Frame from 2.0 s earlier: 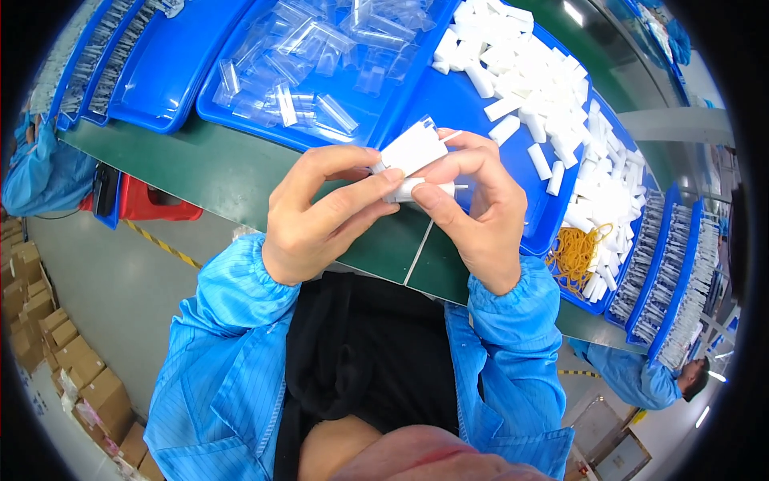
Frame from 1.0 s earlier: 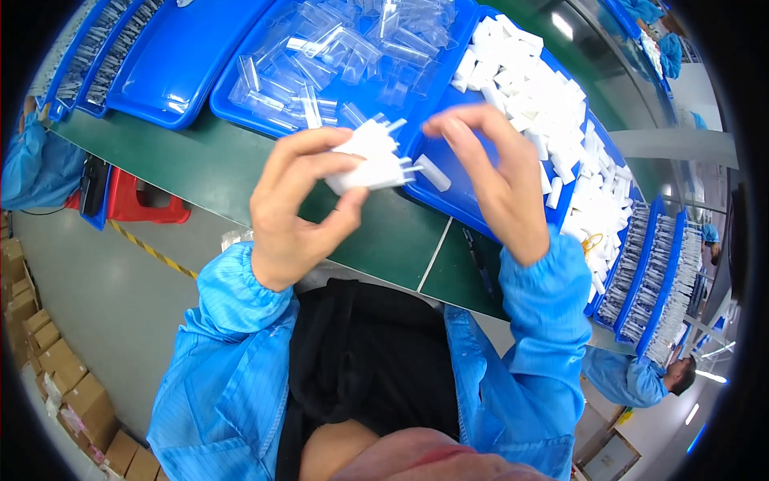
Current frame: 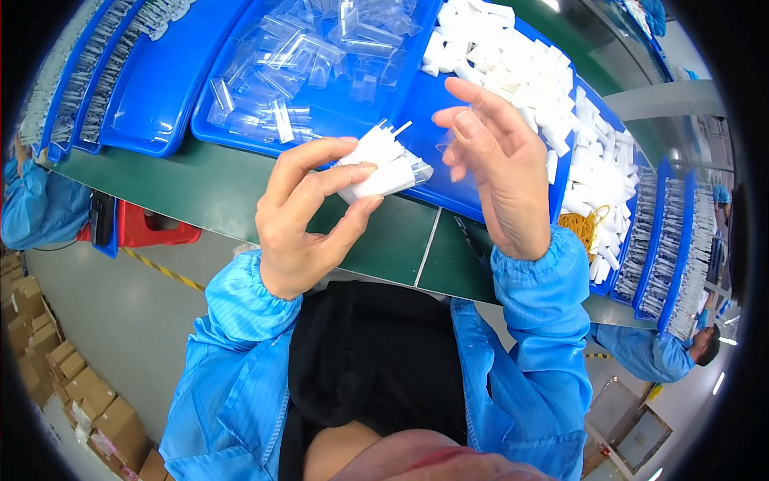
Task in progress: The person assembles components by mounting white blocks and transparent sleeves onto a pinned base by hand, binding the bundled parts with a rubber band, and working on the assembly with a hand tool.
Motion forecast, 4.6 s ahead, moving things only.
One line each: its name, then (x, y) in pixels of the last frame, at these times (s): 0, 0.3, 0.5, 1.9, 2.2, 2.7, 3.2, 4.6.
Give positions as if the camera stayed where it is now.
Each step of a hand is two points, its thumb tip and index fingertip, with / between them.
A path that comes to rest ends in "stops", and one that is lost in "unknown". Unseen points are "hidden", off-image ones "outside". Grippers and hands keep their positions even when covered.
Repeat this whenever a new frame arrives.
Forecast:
round assembly of white blocks and clear sleeves: (382, 164) (390, 161) (400, 163) (402, 160) (409, 169) (401, 161) (412, 168) (394, 196)
transparent sleeve: (454, 142) (478, 133) (471, 149) (456, 167) (456, 169) hidden hidden hidden
left hand: (370, 195)/(367, 166) (379, 191)/(379, 162) (387, 193)/(388, 166) (396, 190)/(402, 158) (402, 198)/(404, 153) (387, 199)/(390, 150) (393, 209)/(387, 152) (398, 229)/(395, 195)
right hand: (462, 114)/(451, 87) (489, 122)/(477, 88) (475, 139)/(475, 122) (433, 170)/(445, 153) (441, 164)/(451, 147) (442, 167)/(441, 145) (428, 195)/(446, 166) (410, 218)/(416, 195)

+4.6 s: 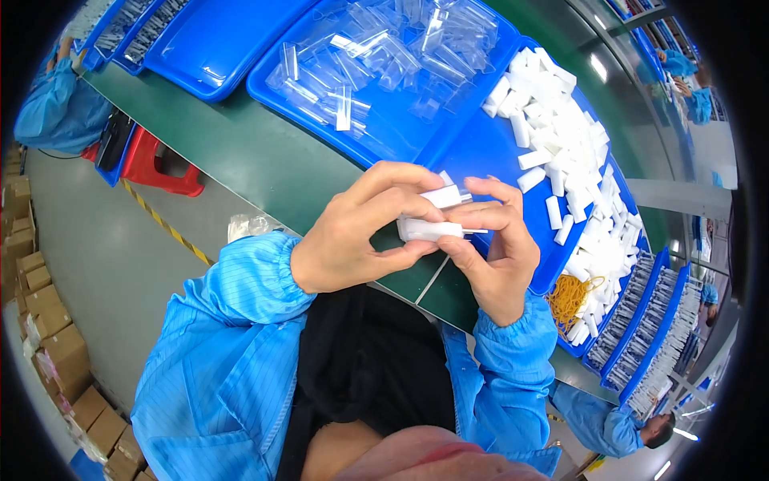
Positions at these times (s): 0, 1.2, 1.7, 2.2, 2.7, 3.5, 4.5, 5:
round assembly of white blocks and clear sleeves: (433, 214) (394, 175) (429, 185) (433, 185) (452, 184) (453, 196) (419, 227) (430, 196)
transparent sleeve: hidden (466, 160) (476, 193) (480, 196) (491, 195) hidden hidden hidden
left hand: (425, 246)/(436, 214) (387, 202)/(385, 171) (419, 199)/(423, 175) (419, 199)/(427, 177) (421, 204)/(433, 167) (411, 213)/(424, 160) (458, 275)/(462, 228) (461, 236)/(460, 201)
right hand: (440, 239)/(454, 219) (464, 160)/(478, 129) (464, 192)/(488, 171) (459, 197)/(485, 176) (486, 193)/(498, 174) (453, 218)/(470, 191) (432, 305)/(474, 227) (600, 282)/(607, 280)

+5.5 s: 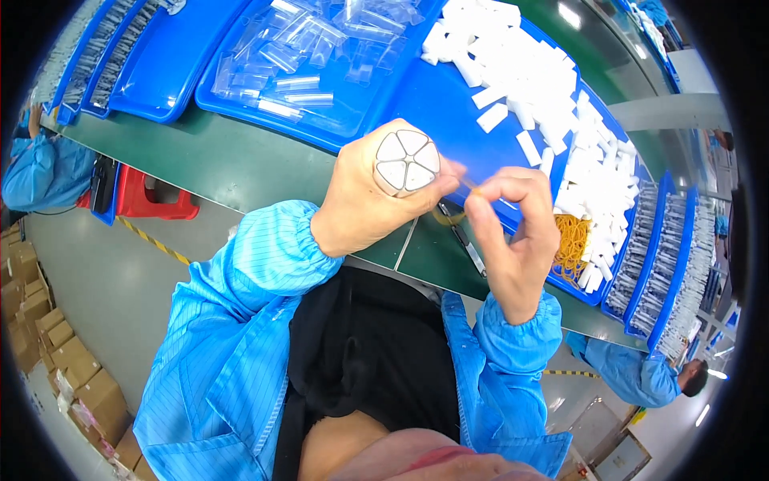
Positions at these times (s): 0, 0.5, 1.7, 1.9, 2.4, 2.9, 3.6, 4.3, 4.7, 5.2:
round assembly of white blocks and clear sleeves: (406, 161) (434, 232) (420, 258) (425, 163) (495, 208) (418, 185) (419, 175) (389, 222) (485, 8) (552, 21)
yellow rubber band: (459, 204) (414, 220) (419, 185) (420, 179) (497, 203) (418, 182) (417, 167) (391, 220) (505, 11) (524, 6)
left hand: (456, 189)/(439, 162) (440, 267)/(450, 233) (493, 225)/(486, 253) (487, 182)/(487, 146) (463, 257)/(473, 129) (421, 241)/(428, 144) (426, 229)/(413, 134) (342, 76)/(436, 97) (257, 52)/(293, 32) (174, 6)/outside
right hand: (474, 203)/(487, 196) (408, 277)/(417, 183) (483, 280)/(445, 264) (574, 244)/(539, 131) (477, 218)/(522, 194) (419, 228)/(442, 150) (417, 227)/(440, 142) (390, 239)/(393, 196) (502, 18)/outside (572, 13)/(578, 11)

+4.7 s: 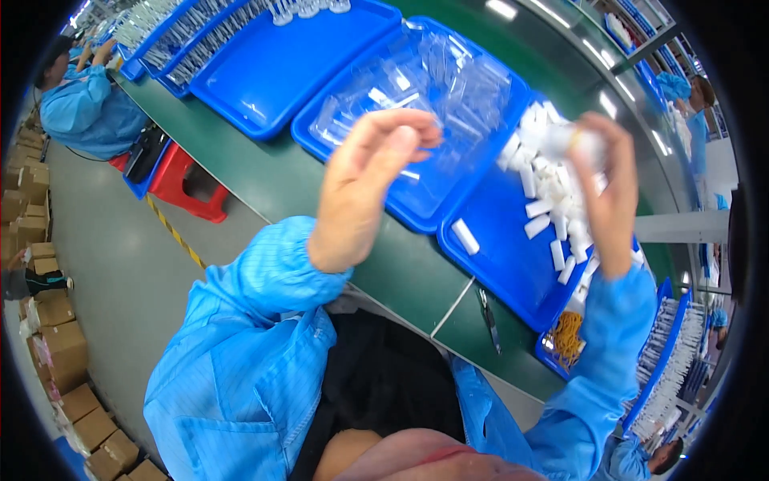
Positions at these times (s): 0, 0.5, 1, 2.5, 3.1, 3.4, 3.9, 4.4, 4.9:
round assembly of white blocks and clear sleeves: (567, 144) (602, 138) (596, 131) hidden hidden hidden hidden hidden hidden
round pinned base: hidden hidden (277, 5) (478, 266) (477, 254) (471, 259) (465, 268) (469, 282) (461, 273)
yellow rubber band: (577, 144) (589, 135) (599, 129) hidden hidden hidden hidden hidden hidden
white block: hidden hidden hidden (537, 236) (512, 254) (494, 257) (483, 263) (489, 283) hidden
white block: hidden hidden hidden hidden hidden hidden (544, 243) (523, 254) (483, 274)
left hand: (403, 129)/(427, 118) (281, 11)/(287, 2) (272, 6)/outside (471, 278)/(463, 247) (467, 265)/(470, 236) (458, 268)/(473, 249) (448, 274)/(471, 265) (453, 289)/(474, 278) (445, 278)/(459, 261)
right hand: (574, 152)/(588, 118) (620, 134)/(625, 129) (542, 238)/(538, 227) (552, 238)/(547, 216) (529, 253)/(528, 232) (549, 257)/(552, 244) (554, 244)/(548, 229) (542, 249)/(538, 230) (500, 274)/(508, 263)

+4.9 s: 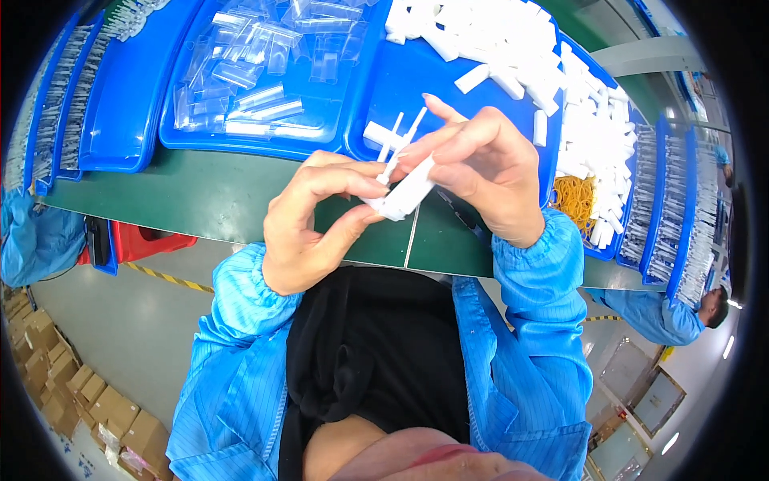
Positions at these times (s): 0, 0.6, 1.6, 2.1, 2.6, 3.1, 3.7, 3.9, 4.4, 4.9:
round pinned base: (389, 195) (339, 162) (370, 163) (344, 156) (381, 185) (377, 173) (364, 151) (369, 158) (381, 173) (377, 153)
white block: (384, 137) (408, 98) (381, 145) hidden hidden hidden hidden hidden hidden hidden
white block: hidden hidden hidden (407, 92) (414, 103) (384, 157) hidden hidden hidden hidden
white block: hidden hidden hidden hidden hidden hidden hidden (450, 77) (415, 116) (393, 148)
left hand: (376, 208)/(375, 184) (328, 190)/(332, 157) (349, 185)/(358, 166) (336, 189)/(346, 173) (364, 222)/(381, 208) (367, 201)/(370, 180) (353, 187)/(357, 167) (349, 196)/(366, 180) (357, 219)/(382, 199) (351, 184)/(346, 155)
right hand: (436, 177)/(439, 158) (402, 110)/(411, 87) (384, 136)/(398, 114) (413, 91)/(404, 69) (435, 87)/(413, 70) (409, 131)/(400, 100) (476, 88)/(464, 75) (449, 81)/(447, 63) (426, 98)/(421, 85) (401, 145)/(407, 116)

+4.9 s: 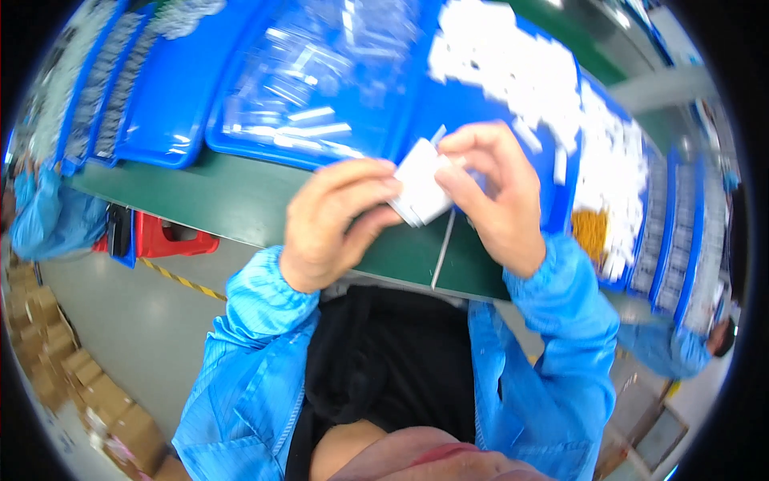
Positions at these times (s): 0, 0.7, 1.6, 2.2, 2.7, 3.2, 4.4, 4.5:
round pinned base: (421, 184) (422, 198) (227, 139) (318, 134) (394, 118) (415, 123) (410, 131) (409, 132)
transparent sleeve: hidden hidden hidden (383, 76) (457, 105) (454, 116) hidden hidden
left hand: (393, 209)/(395, 182) (422, 236)/(418, 196) (234, 157)/(221, 140) (324, 161)/(310, 130) (404, 146)/(394, 114) (405, 145)/(409, 119) (406, 172)/(394, 108) (407, 173)/(387, 100)
right hand: (442, 179)/(448, 154) (452, 214)/(461, 188) (385, 107)/(376, 89) (400, 96)/(383, 61) (462, 103)/(473, 88) (462, 123)/(480, 103) (429, 166)/(454, 130) (427, 170)/(453, 132)

